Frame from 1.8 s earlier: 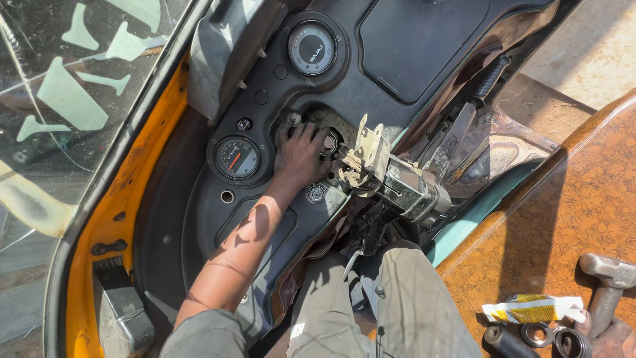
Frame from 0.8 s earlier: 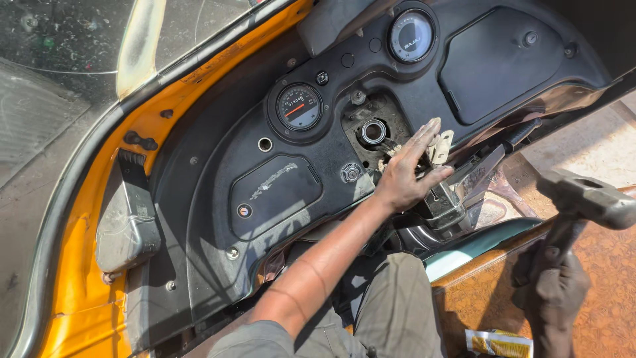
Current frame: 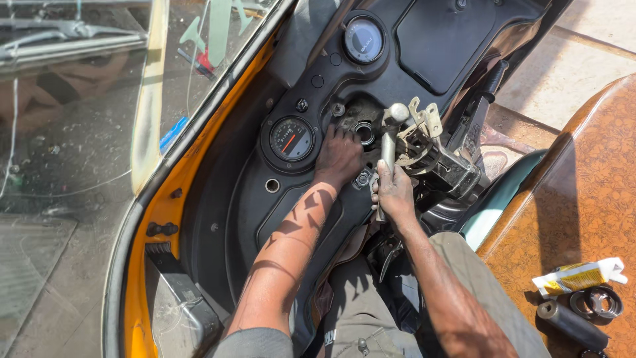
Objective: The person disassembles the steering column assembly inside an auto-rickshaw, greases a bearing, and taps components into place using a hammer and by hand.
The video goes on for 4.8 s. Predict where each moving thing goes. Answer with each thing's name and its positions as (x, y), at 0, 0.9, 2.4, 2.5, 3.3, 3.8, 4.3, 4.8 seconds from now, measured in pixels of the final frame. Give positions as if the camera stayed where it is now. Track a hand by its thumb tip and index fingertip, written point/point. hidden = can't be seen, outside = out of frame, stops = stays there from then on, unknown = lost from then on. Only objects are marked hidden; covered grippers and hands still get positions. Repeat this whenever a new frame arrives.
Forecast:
metal hammer: (391, 137) (393, 128) (383, 145) (385, 132) (384, 128) (400, 131) (389, 102) (397, 136)
left hand: (359, 150)/(351, 141) (348, 153)/(350, 131) (340, 146)/(337, 139) (339, 149)/(339, 142) (337, 147)/(332, 146) (345, 136)/(342, 132) (342, 126)/(344, 120) (344, 134)/(334, 142)
right hand: (379, 163)/(377, 175) (386, 172)/(395, 170) (382, 172)/(389, 189) (383, 162)/(388, 179) (379, 153)/(380, 176) (393, 172)/(392, 180) (385, 155)/(385, 156) (389, 176)/(392, 185)

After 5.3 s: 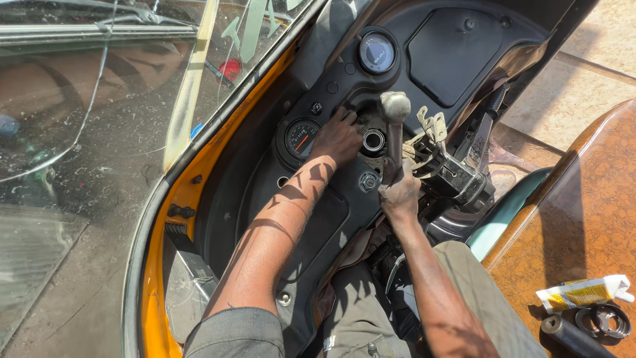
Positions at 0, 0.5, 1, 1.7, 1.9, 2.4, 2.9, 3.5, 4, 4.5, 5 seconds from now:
metal hammer: (395, 125) (399, 154) (385, 131) (391, 152) (398, 117) (386, 183) (368, 201) (375, 178) (392, 160) (392, 143) (374, 123)
left hand: (357, 140)/(350, 147) (355, 143)/(345, 153) (352, 132)/(352, 131) (352, 139)/(350, 141) (360, 131)/(359, 122) (358, 142)/(359, 125) (358, 155)/(377, 137) (342, 151)/(348, 142) (355, 149)/(351, 149) (353, 143)/(352, 139) (330, 123)/(339, 97)
right hand: (387, 166)/(389, 169) (393, 185)/(400, 193) (380, 162)/(388, 169) (391, 185)/(397, 204) (391, 165)/(392, 172) (386, 215)/(395, 231) (365, 239)/(378, 238) (374, 208)/(380, 217) (390, 189)/(396, 200) (391, 174)/(398, 190) (377, 156)/(387, 169)

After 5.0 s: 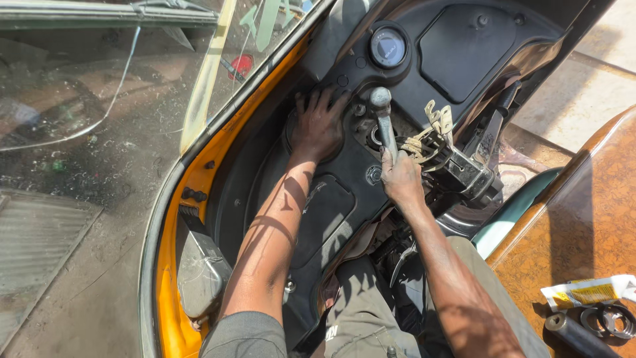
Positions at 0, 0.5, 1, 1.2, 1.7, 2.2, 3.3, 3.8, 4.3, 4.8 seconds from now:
metal hammer: (384, 117) (396, 149) (388, 142) (420, 217) outside outside outside stops
yellow and white grease tube: (590, 292) (590, 292) (590, 292) (590, 292) (590, 292) (590, 292) (610, 271) (515, 280) (458, 313) (445, 349)
small white tube cap: hidden hidden hidden hidden hidden hidden (632, 283) (525, 238) (483, 303) hidden
left hand: (340, 117)/(349, 91) (340, 117)/(348, 91) (343, 115)/(346, 91) (352, 129)/(359, 106) (379, 157)/(379, 135) (370, 148)/(363, 115) (577, 278)/(583, 254) (529, 300)/(513, 252) (485, 345)/(461, 294) (459, 354)/(451, 320)
right hand: (385, 151)/(395, 164) (396, 182)/(404, 196) (391, 174)/(398, 194) (444, 263)/(429, 248) outside outside (626, 283)/(620, 280) (563, 281)/(573, 276) (478, 311)/(481, 296) (476, 353)/(453, 319)

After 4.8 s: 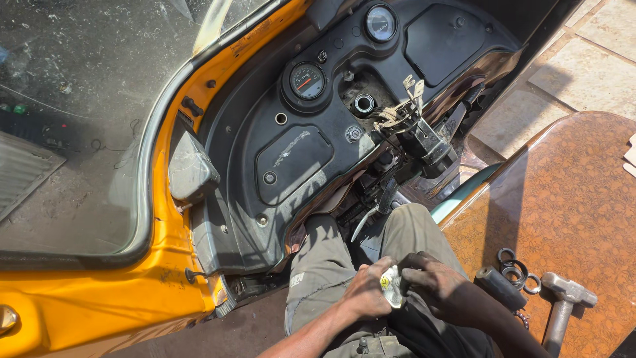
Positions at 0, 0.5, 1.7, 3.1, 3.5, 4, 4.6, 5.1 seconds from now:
yellow and white grease tube: (391, 285) (389, 282) (369, 92) (412, 87) (413, 86) (413, 84) stops
left hand: (402, 297)/(399, 269) (402, 297)/(396, 265) (333, 128)/(317, 111) (337, 132)/(324, 115) stops
right hand: (416, 298)/(401, 269) (417, 293)/(409, 279) (377, 96)/(368, 71) (372, 104)/(375, 102) (380, 112)/(384, 112) (380, 109)/(385, 110) (388, 103)/(388, 100) (381, 98)/(384, 98)

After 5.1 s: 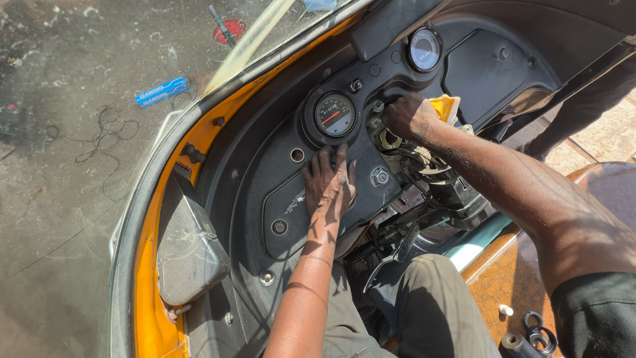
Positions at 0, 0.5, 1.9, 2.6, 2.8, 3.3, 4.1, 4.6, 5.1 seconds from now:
yellow and white grease tube: (443, 109) (443, 110) (483, 335) (337, 190) (334, 158) (342, 165) (348, 170) stops
caged ball bearing ring: hidden hidden outside outside outside (397, 139) (388, 138) stops
left hand: (354, 165)/(343, 144) (353, 166)/(343, 144) (420, 253)/(415, 215) (338, 207)/(327, 181) (330, 169)/(321, 148) (333, 173)/(324, 158) (335, 180)/(326, 161) stops
right hand: (402, 123)/(404, 124) (406, 124)/(410, 122) (481, 319)/(499, 298) outside (537, 347)/(557, 331) (394, 151)/(397, 127) (392, 140)/(389, 130) (402, 136)/(403, 126) (382, 122)/(374, 130)

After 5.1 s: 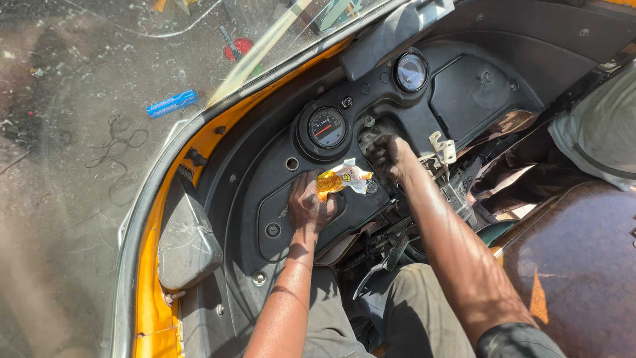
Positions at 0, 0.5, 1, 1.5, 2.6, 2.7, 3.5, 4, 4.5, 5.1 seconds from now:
yellow and white grease tube: (343, 179) (344, 179) (344, 179) (345, 179) (343, 178) (342, 179) (519, 289) (498, 296) (518, 308) (518, 308)
large black ring cover: (525, 350) (525, 350) (525, 350) (525, 350) (525, 350) (525, 350) (525, 350) outside outside outside
small steel ring nut: (518, 332) (518, 332) (518, 332) (518, 332) (518, 332) (518, 332) (518, 332) (533, 345) outside outside
left hand: (328, 189)/(322, 171) (328, 188)/(322, 172) (329, 191)/(323, 174) (330, 190)/(322, 173) (329, 189)/(322, 173) (327, 188)/(321, 173) (485, 290)/(489, 266) (516, 344)/(535, 332) outside/(539, 350) outside/(500, 342)
right hand: (376, 137)/(368, 144) (398, 170)/(400, 163) (393, 167)/(392, 166) (388, 154)/(396, 156) (391, 164)/(395, 161) (396, 176)/(397, 167) (517, 354)/(563, 352) outside outside outside/(553, 357)

